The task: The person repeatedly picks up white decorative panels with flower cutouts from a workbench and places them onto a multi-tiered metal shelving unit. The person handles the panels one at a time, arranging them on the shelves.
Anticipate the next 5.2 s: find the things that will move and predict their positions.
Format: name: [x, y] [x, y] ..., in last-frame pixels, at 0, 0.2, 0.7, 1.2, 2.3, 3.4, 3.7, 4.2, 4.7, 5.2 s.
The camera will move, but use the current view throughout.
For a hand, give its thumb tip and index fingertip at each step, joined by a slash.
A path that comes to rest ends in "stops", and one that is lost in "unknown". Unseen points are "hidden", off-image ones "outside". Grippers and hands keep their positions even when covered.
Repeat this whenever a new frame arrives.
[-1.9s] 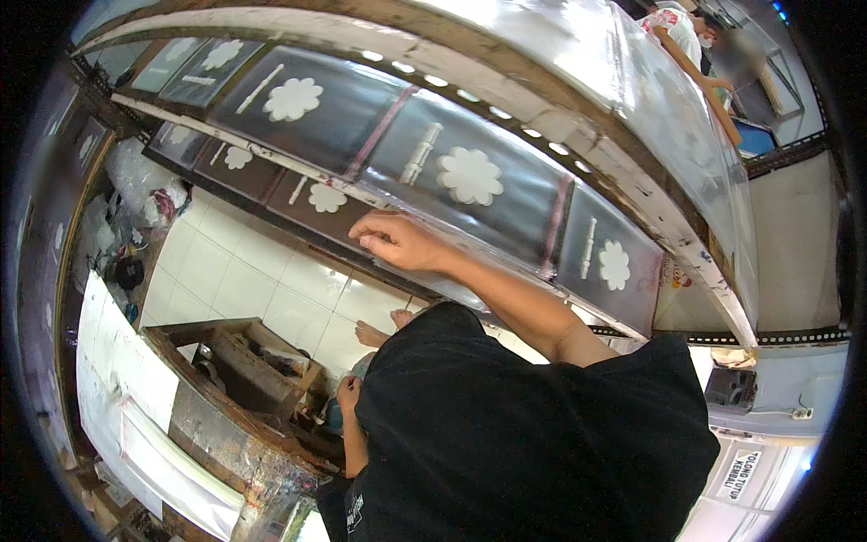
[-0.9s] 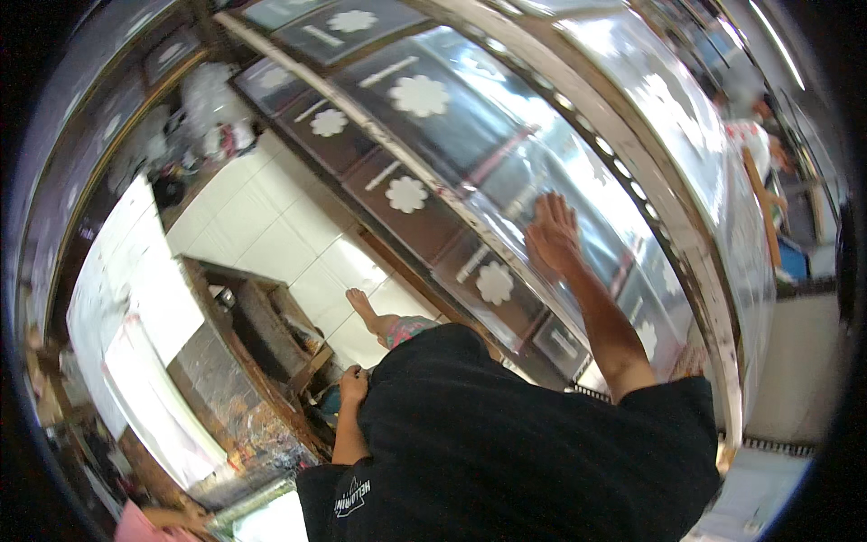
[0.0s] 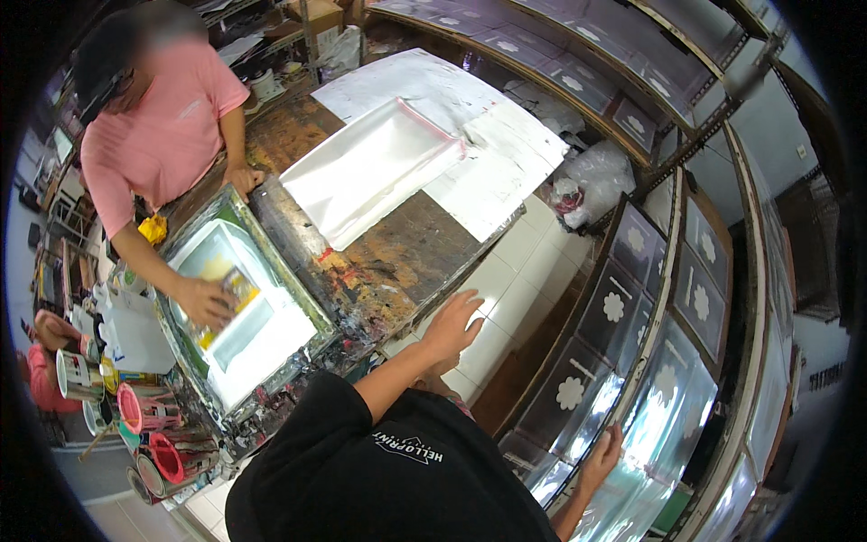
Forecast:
clear plastic sheet with white flower print: hidden hidden hidden hidden [405, 254] [589, 495] [567, 514] stops
left hand: [480, 321]/[480, 301] [454, 301]/[449, 270] [445, 310]/[440, 270] [446, 306]/[440, 271] [466, 266]/[475, 243] [489, 396]/[509, 380] [421, 372]/[424, 360] [431, 372]/[432, 361] [422, 370]/[423, 361] [423, 372]/[425, 363]
right hand: [607, 436]/[613, 425] [545, 393]/[546, 379] [498, 379]/[497, 365] [487, 368]/[484, 355] [532, 356]/[525, 338] outside outside outside outside outside

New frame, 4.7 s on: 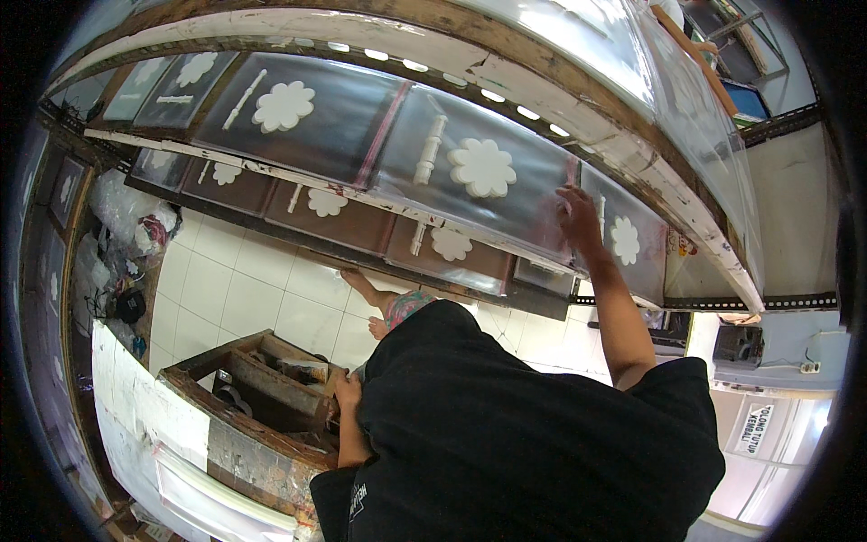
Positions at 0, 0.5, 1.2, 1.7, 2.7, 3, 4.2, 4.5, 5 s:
clear plastic sheet with white flower print: hidden hidden hidden hidden [263, 525] [275, 522] [264, 69] [339, 41] [354, 34]
left hand: [354, 372]/[347, 369] [356, 370]/[348, 366] [361, 369]/[352, 367] [331, 343]/[322, 341] [239, 474]/[215, 496] [227, 482]/[217, 486] [234, 405]/[215, 406] [240, 406]/[225, 408] [238, 403]/[228, 406]
right hand: [564, 209]/[560, 192] [552, 208]/[547, 199] [557, 200]/[555, 175] [388, 132]/[379, 125] [219, 303]/[213, 307] [226, 307]/[221, 308] [372, 25]/[365, 5] [433, 48]/[439, 29] [450, 46]/[439, 34]

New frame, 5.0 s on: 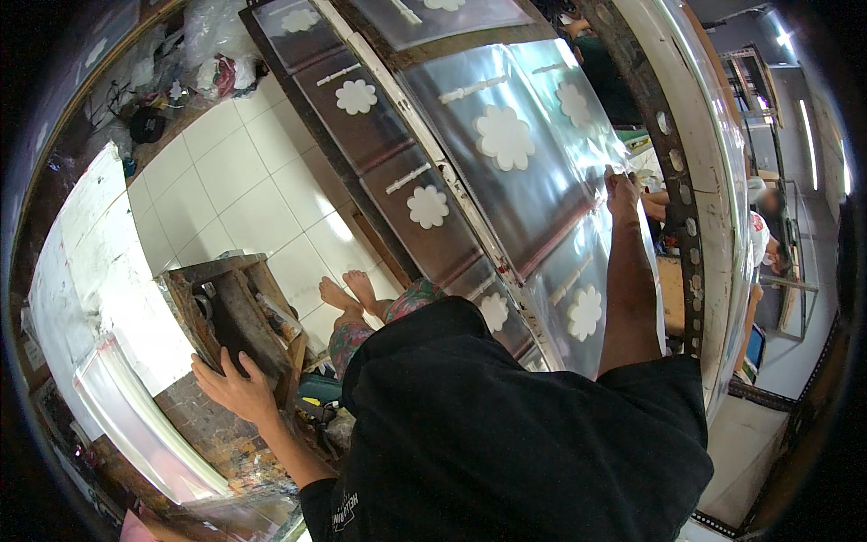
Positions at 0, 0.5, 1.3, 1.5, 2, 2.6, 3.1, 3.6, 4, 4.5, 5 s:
clear plastic sheet with white flower print: hidden hidden hidden hidden hidden hidden hidden hidden hidden [196, 505] [184, 479]
left hand: [235, 355]/[220, 350] [234, 359]/[221, 355] [234, 355]/[220, 351] [237, 353]/[221, 347] [243, 354]/[226, 348] [234, 373]/[208, 374] [233, 373]/[200, 375] [237, 368]/[204, 373] [235, 364]/[202, 367] [205, 403]/[173, 424] [175, 410]/[154, 411]
right hand: [613, 174]/[618, 163] [608, 172]/[625, 159] [597, 172]/[597, 167] [608, 157]/[607, 151] [437, 75]/[431, 80] [286, 253]/[280, 250] [318, 264]/[313, 258] [306, 274]/[302, 272] [290, 260]/[286, 259] [298, 268]/[295, 265] [286, 279]/[284, 275]

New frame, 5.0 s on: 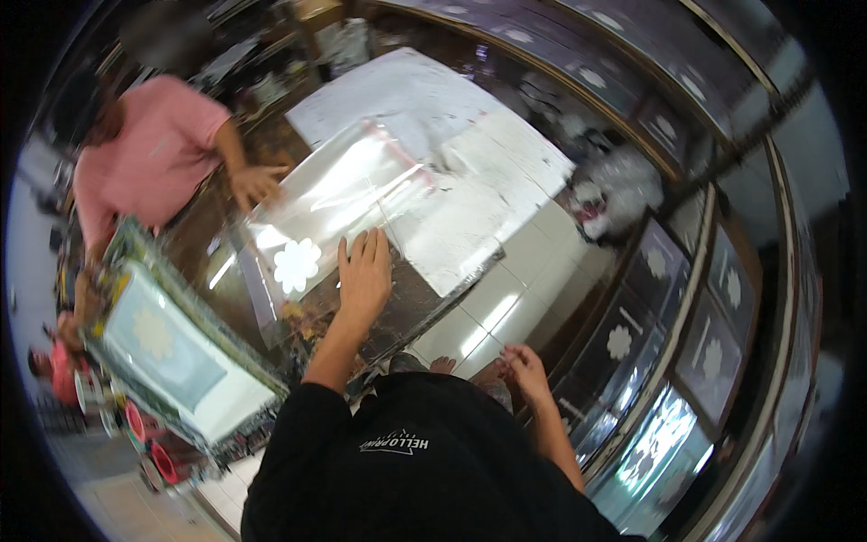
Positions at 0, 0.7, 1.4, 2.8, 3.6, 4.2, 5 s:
clear plastic sheet with white flower print: [314, 257] [594, 345] [635, 459] [642, 458] [676, 427] stops
left hand: [383, 258]/[379, 232] [523, 405]/[557, 371] [464, 300]/[473, 276] [463, 304]/[469, 286] [451, 289]/[448, 261] [422, 296]/[403, 279] [409, 289]/[383, 274]
right hand: [507, 353]/[503, 348] [620, 361]/[630, 333] [590, 521]/[601, 533] [588, 510]/[592, 508] [576, 337]/[572, 339] [556, 348]/[553, 349] [549, 351]/[546, 353]

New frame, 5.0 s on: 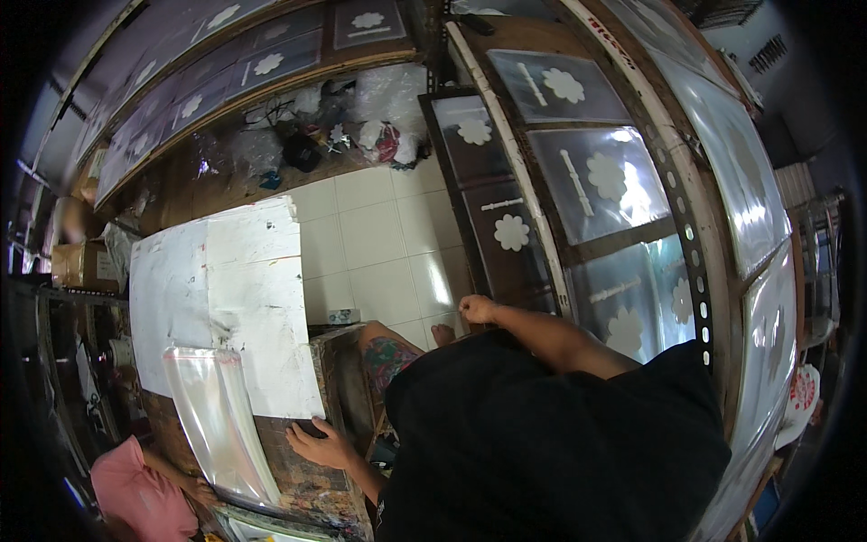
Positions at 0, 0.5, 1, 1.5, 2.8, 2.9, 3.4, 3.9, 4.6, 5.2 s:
clear plastic sheet with white flower print: hidden hidden hidden hidden [272, 415] [284, 401] [330, 336] [519, 198] [614, 210] [616, 217]
left hand: [311, 419]/[291, 425] [319, 422]/[298, 426] [324, 409]/[302, 416] [322, 404]/[300, 409] [305, 406]/[279, 394] [322, 390]/[297, 374] [388, 354]/[364, 319] [352, 310]/[320, 276] [311, 310]/[282, 290] [308, 312]/[280, 295]
right hand: [460, 312]/[461, 314] [442, 308]/[447, 310] [457, 297]/[456, 296] [411, 306]/[409, 302] [345, 335]/[332, 328] [313, 342]/[299, 335] [378, 275]/[367, 266] [618, 172]/[608, 157] [670, 184]/[668, 185] [671, 181]/[669, 182]

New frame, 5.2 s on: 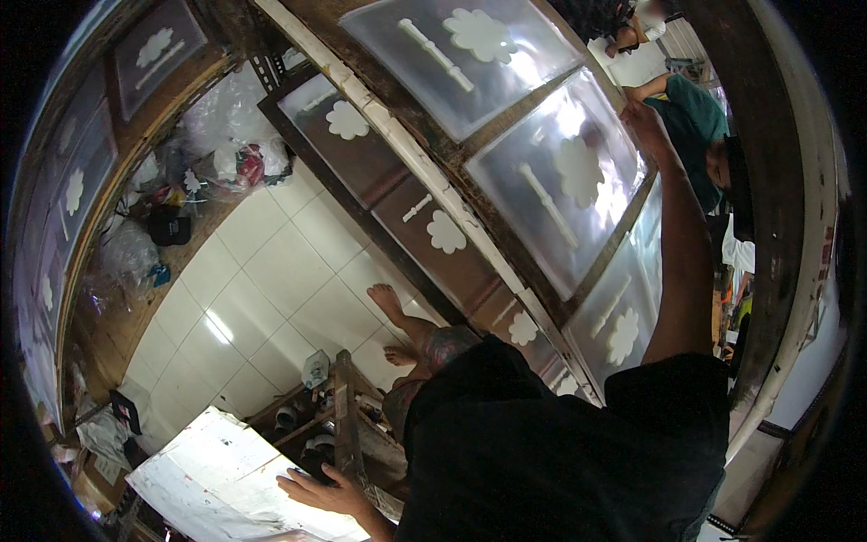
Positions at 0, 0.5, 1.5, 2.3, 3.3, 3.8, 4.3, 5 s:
clear plastic sheet with white flower print: hidden hidden hidden outside outside [327, 527] [340, 174] [483, 57]
left hand: [320, 466]/[286, 470] [321, 465]/[287, 469] [331, 461]/[297, 462] [370, 510]/[357, 523] outside [374, 466]/[330, 474] [317, 463]/[280, 471] [309, 457]/[277, 472]
right hand: [628, 116]/[624, 117] [590, 71]/[589, 62] [352, 23]/outside [272, 382]/[265, 377] [305, 417]/[295, 408] [287, 453]/[279, 455] [452, 34]/[430, 18] [554, 19]/[545, 16]

